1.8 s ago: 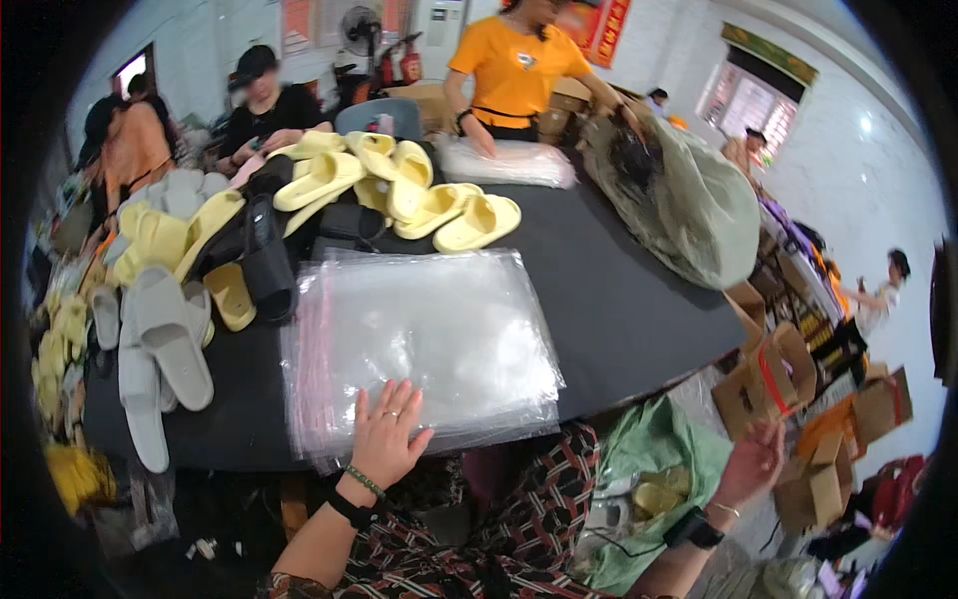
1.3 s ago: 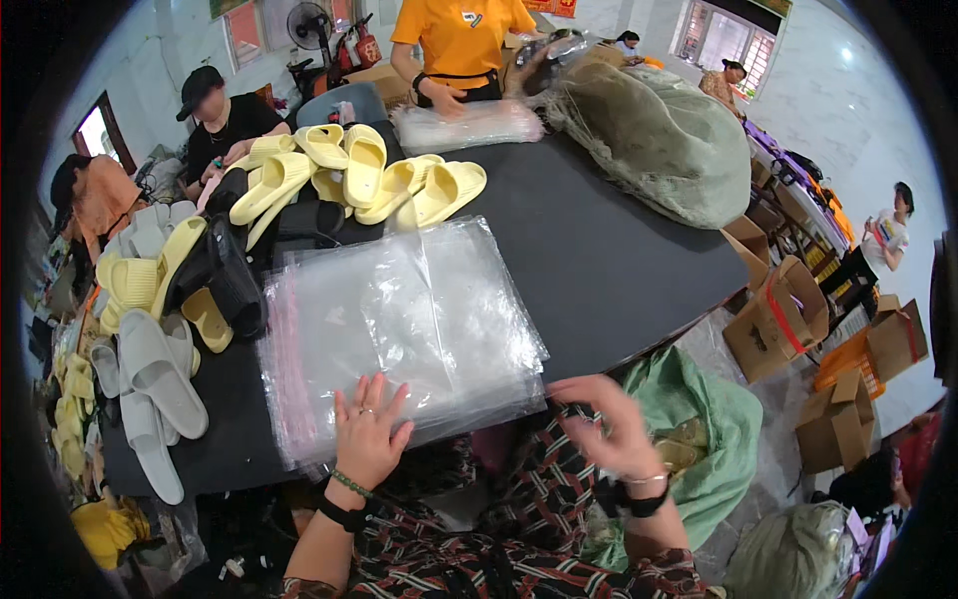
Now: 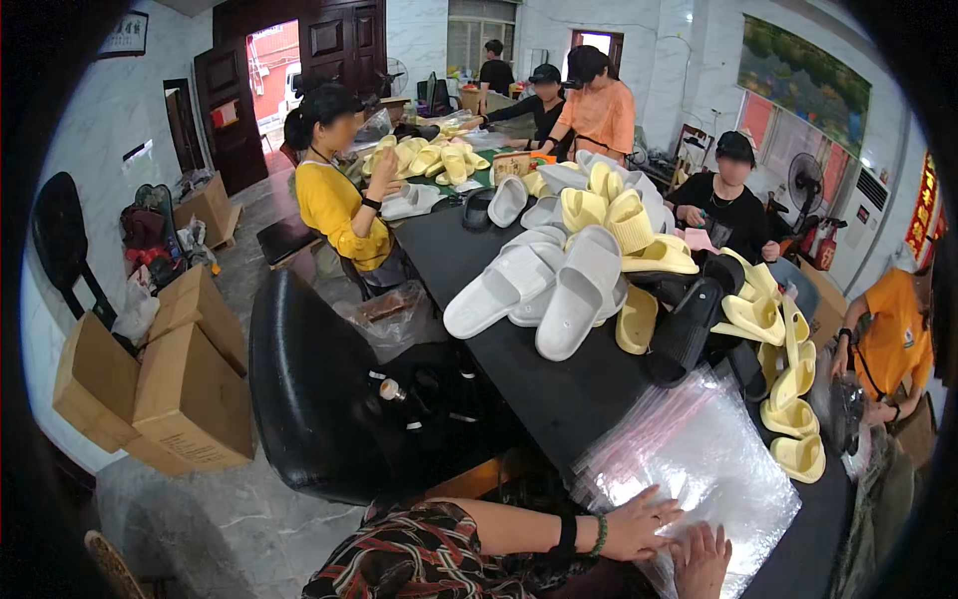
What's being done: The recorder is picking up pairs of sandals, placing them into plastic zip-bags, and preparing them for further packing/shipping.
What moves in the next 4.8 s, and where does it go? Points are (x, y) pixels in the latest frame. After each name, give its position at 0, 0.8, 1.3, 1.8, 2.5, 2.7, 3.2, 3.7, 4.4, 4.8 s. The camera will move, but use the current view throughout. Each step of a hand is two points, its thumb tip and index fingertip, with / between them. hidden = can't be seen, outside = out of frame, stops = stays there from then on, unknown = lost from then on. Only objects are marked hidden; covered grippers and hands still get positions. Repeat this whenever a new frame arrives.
pair of white slide sandals: hidden hidden outside outside outside outside hidden (808, 523) (704, 479) (721, 506)
clear plastic zip bag: hidden hidden hidden outside outside outside hidden (785, 508) (686, 476) (701, 497)
left hand: (650, 557)/(677, 543) (674, 583)/(701, 556) (659, 558)/(689, 546) (659, 555)/(685, 541) (669, 564)/(695, 547) (669, 566)/(696, 549) (662, 565)/(690, 547) (654, 566)/(685, 549) (667, 581)/(695, 562) (667, 581)/(680, 567)
right hand: (684, 550)/(703, 526) (690, 588)/(726, 578) outside outside outside unknown

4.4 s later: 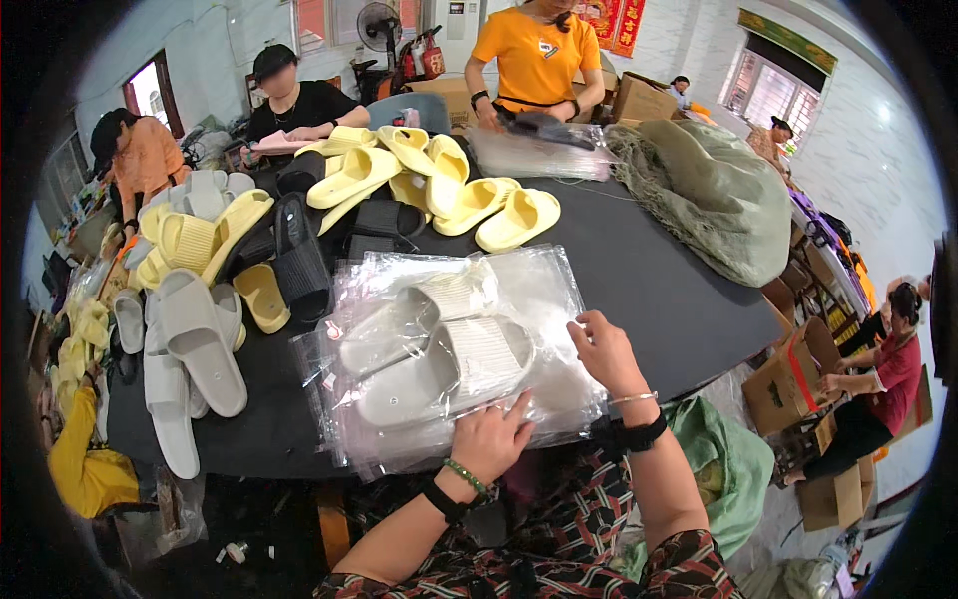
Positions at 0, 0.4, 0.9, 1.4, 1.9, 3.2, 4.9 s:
pair of white slide sandals: (436, 347) (482, 342) (494, 351) (478, 348) (488, 345) (493, 347) (477, 340)
clear plastic zip bag: (427, 356) (460, 351) (471, 356) (459, 357) (457, 352) (453, 345) (456, 343)
left hand: (529, 426)/(527, 393) (529, 426)/(523, 406) (522, 428)/(510, 418) (526, 431)/(515, 419) (507, 430)/(498, 407) (376, 367)/(383, 354) (431, 338)/(441, 327)
right hand: (570, 332)/(577, 326) (598, 338)/(604, 316) (590, 318)/(590, 306) (532, 267)/(541, 253) (524, 284)/(533, 255) (525, 319)/(536, 293) (522, 326)/(534, 295)

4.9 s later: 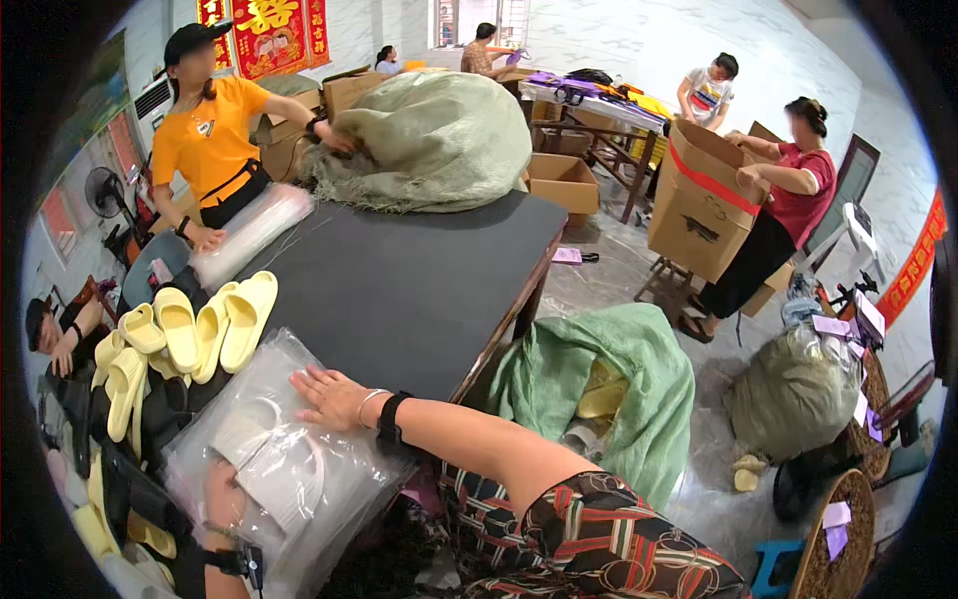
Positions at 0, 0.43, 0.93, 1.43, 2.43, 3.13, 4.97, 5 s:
pair of white slide sandals: (272, 460) (224, 552) (140, 488) (282, 461) (258, 449) (272, 479) (233, 524) (230, 524)
clear plastic zip bag: (284, 457) (282, 478) (288, 469) stops
left hand: (250, 480)/(250, 465) (213, 553)/(206, 538) (130, 522)/(117, 509) (264, 472)/(264, 467) (236, 453)/(231, 449) (252, 490)/(245, 487) (234, 547)/(219, 534) (234, 549)/(218, 536)
right hand: (296, 418)/(293, 379) (306, 430)/(296, 383) (315, 419)/(307, 373) (346, 452)/(335, 394) (346, 473)/(330, 414) unknown

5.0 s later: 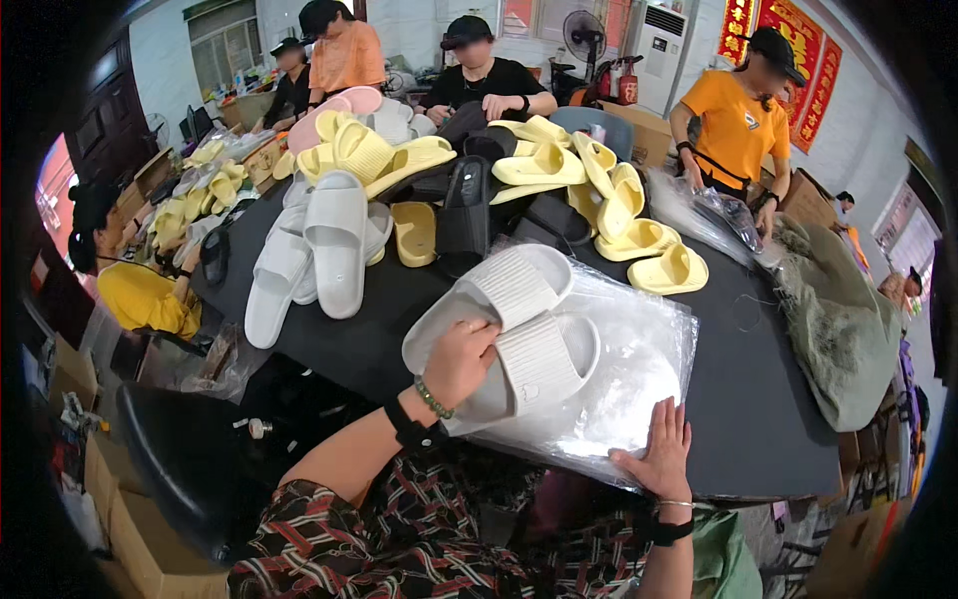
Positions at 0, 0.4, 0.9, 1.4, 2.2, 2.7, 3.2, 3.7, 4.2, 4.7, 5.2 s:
pair of white slide sandals: (507, 334) (496, 305) (472, 162) (451, 151) stops
left hand: (491, 348)/(500, 329) (457, 333)/(469, 313) (443, 146)/(447, 134) (533, 259)/(536, 230) (580, 476)/(592, 419) (569, 474)/(582, 414) (561, 449)/(568, 404) (552, 441)/(570, 415) (569, 432)/(565, 409) (584, 422)/(588, 396) (582, 429)/(587, 402)
right hand: (610, 459)/(669, 405) (609, 458)/(669, 405) (609, 461)/(669, 411) (611, 461)/(668, 406) (640, 454)/(683, 398) (628, 440)/(664, 401) (634, 426)/(669, 392) (610, 438)/(635, 403) (625, 445)/(647, 407) unknown

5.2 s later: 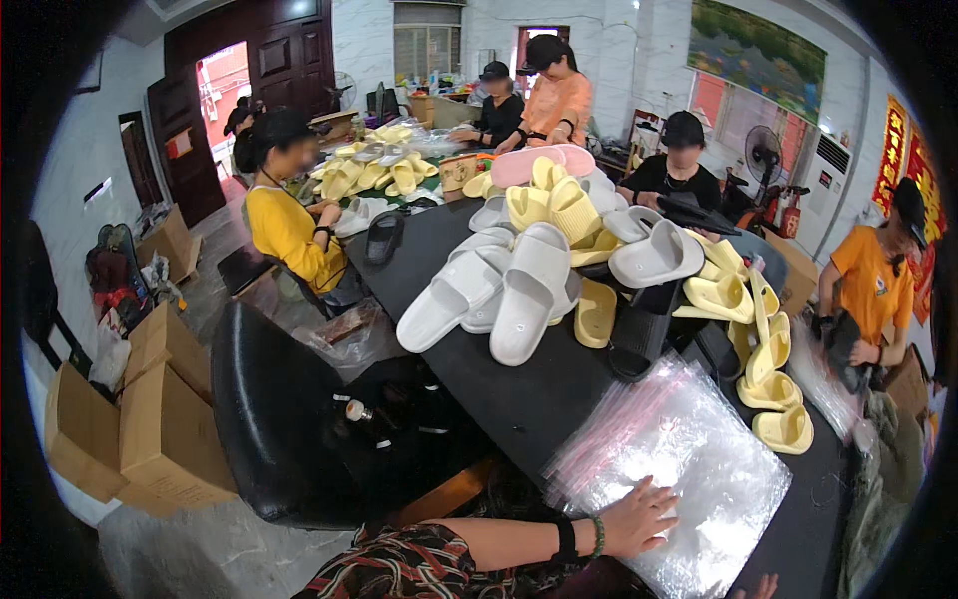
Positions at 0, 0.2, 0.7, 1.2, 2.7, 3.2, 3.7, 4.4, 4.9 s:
bagged pair of yellow sandals: hidden hidden outside outside outside hidden hidden (809, 498) (809, 498)
bagged pair of black sandals: hidden hidden hidden hidden outside outside hidden (779, 571) (779, 571)
left hand: (661, 542)/(676, 520) (658, 543)/(670, 526) (643, 518)/(665, 504) (640, 503)/(661, 491) (640, 504)/(662, 491) (647, 504)/(666, 491) (658, 516)/(668, 498) (632, 514)/(653, 496) (647, 528)/(673, 504)
right hand: (742, 594)/(764, 579) outside outside outside outside unknown

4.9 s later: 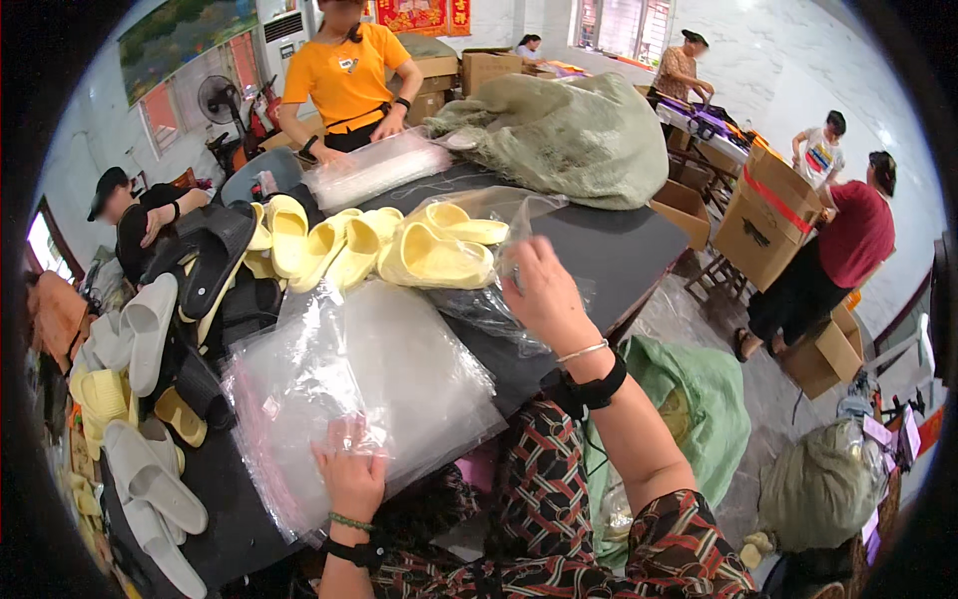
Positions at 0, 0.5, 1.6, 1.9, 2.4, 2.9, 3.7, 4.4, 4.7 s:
bagged pair of yellow sandals: (442, 247) (442, 247) (442, 247) (442, 247) (440, 249) (433, 187) (295, 420) (339, 394) (349, 395)
left hand: (380, 452)/(362, 419) (397, 463)/(387, 431) (336, 432)/(329, 401) (405, 443)/(389, 412) (413, 443)/(397, 413) (419, 439)/(405, 410) (422, 437)/(404, 408) (425, 438)/(412, 417) (420, 437)/(408, 422)
right hand: (507, 289)/(506, 253) (367, 498)/(329, 467) (380, 429)/(374, 390) (410, 429)/(400, 389) (500, 266)/(483, 239) (482, 83)/(476, 92) (326, 290)/(338, 276) (423, 336)/(418, 311) (461, 369)/(449, 334)

